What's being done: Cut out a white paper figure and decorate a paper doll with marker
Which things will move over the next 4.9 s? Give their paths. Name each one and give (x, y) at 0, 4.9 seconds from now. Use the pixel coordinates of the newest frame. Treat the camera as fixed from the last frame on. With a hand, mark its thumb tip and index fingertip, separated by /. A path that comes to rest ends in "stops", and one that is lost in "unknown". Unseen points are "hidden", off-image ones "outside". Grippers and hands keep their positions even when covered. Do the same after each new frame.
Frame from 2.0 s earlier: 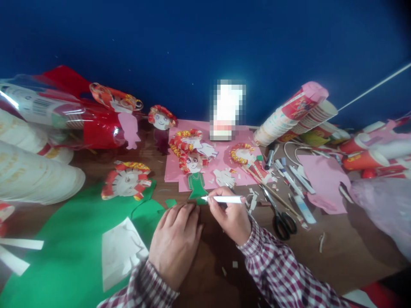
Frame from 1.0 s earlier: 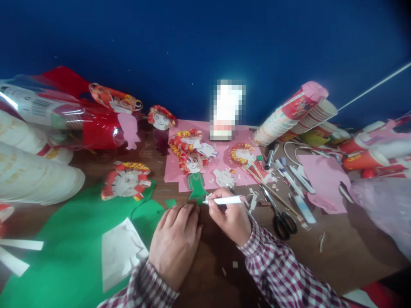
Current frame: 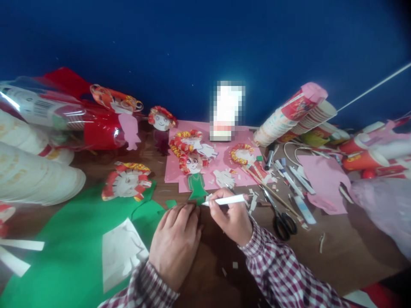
white paint marker: (225, 200) (218, 185)
right hand: (212, 202)/(212, 204) (319, 305)/(299, 257)

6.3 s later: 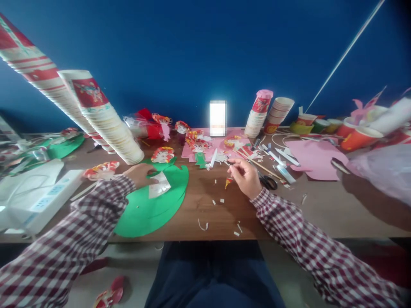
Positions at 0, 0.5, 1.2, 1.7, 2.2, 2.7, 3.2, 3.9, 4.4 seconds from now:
right hand: (231, 167)/(228, 162) (240, 161)/(238, 156) (227, 171)/(222, 169) (214, 186)/(209, 182) (214, 187)/(209, 184) (214, 187)/(209, 183) (214, 186)/(209, 183) (214, 187)/(210, 183) (214, 185)/(208, 180)

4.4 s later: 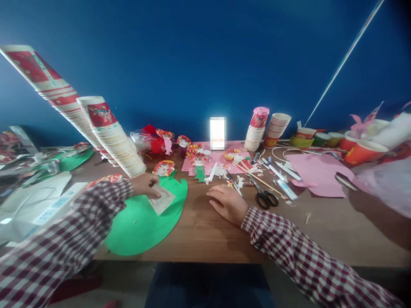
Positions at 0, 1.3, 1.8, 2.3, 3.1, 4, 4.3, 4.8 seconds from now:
white paper piece: (161, 199) (214, 177) stops
left hand: (161, 196)/(154, 188) (213, 176)/(214, 177) (210, 175)/(212, 181) (211, 176)/(211, 177) (210, 175)/(211, 178) (210, 176)/(211, 177) (211, 176)/(212, 176) (206, 170)/(209, 177)
right hand: (211, 200)/(205, 195) (217, 174)/(218, 180) (218, 175)/(219, 179) (218, 173)/(218, 181) (213, 178)/(215, 182) (213, 180)/(215, 184) (214, 179)/(215, 183) (216, 177)/(216, 181)

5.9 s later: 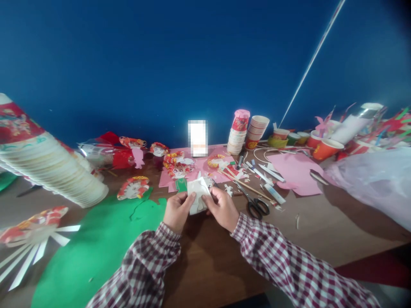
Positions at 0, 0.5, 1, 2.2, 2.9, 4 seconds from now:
white paper piece: (198, 195) (202, 197) (203, 199) (203, 197) (203, 228) (199, 232)
left hand: (196, 194)/(199, 195) (200, 198)/(201, 204) (203, 200)/(203, 201) (203, 197)/(204, 197) (202, 228)/(204, 226) (194, 243)/(200, 238)
right hand: (203, 196)/(204, 201) (206, 193)/(207, 198) (208, 193)/(210, 199) (209, 192)/(208, 196) (209, 218)/(206, 214) (204, 222)/(199, 210)

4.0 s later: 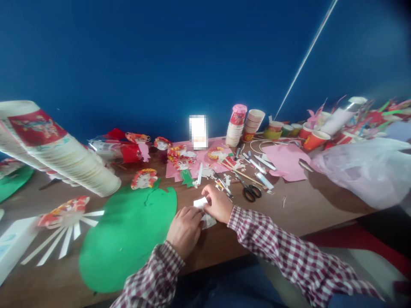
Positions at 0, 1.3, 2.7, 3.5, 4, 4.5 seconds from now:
white marker pen: hidden hidden (262, 162) (262, 162) (262, 162) (269, 173)
right hand: (207, 204)/(203, 195) (221, 193)/(217, 190) (271, 169)/(271, 171) (259, 167)/(260, 166) (262, 163)/(263, 164) (262, 158)/(261, 164)

